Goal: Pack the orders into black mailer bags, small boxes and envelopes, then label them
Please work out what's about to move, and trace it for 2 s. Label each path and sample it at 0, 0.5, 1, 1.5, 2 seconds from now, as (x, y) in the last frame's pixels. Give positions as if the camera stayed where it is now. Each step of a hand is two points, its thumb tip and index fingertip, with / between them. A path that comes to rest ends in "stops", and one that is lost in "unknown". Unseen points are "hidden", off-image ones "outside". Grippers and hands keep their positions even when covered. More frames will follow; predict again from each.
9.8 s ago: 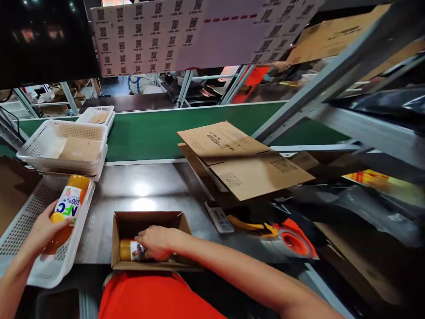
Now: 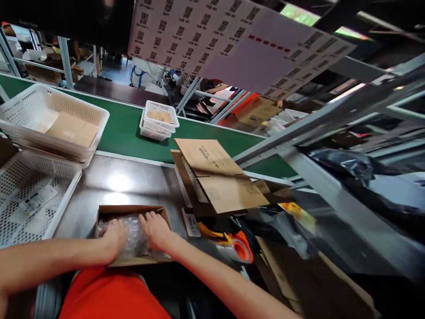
right hand: (149, 236)/(143, 217) (146, 239)/(142, 231) (147, 240)/(141, 235) (175, 249)/(168, 234) (146, 276)/(153, 232)

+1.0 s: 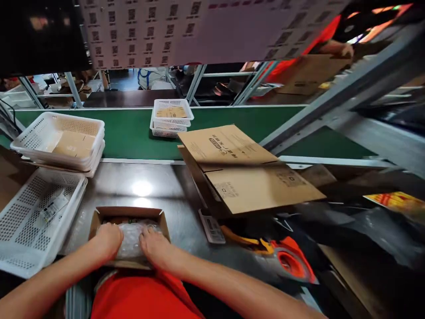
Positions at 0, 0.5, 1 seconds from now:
right hand: (146, 244)/(141, 239) (168, 253)/(163, 237) (140, 281)/(152, 236)

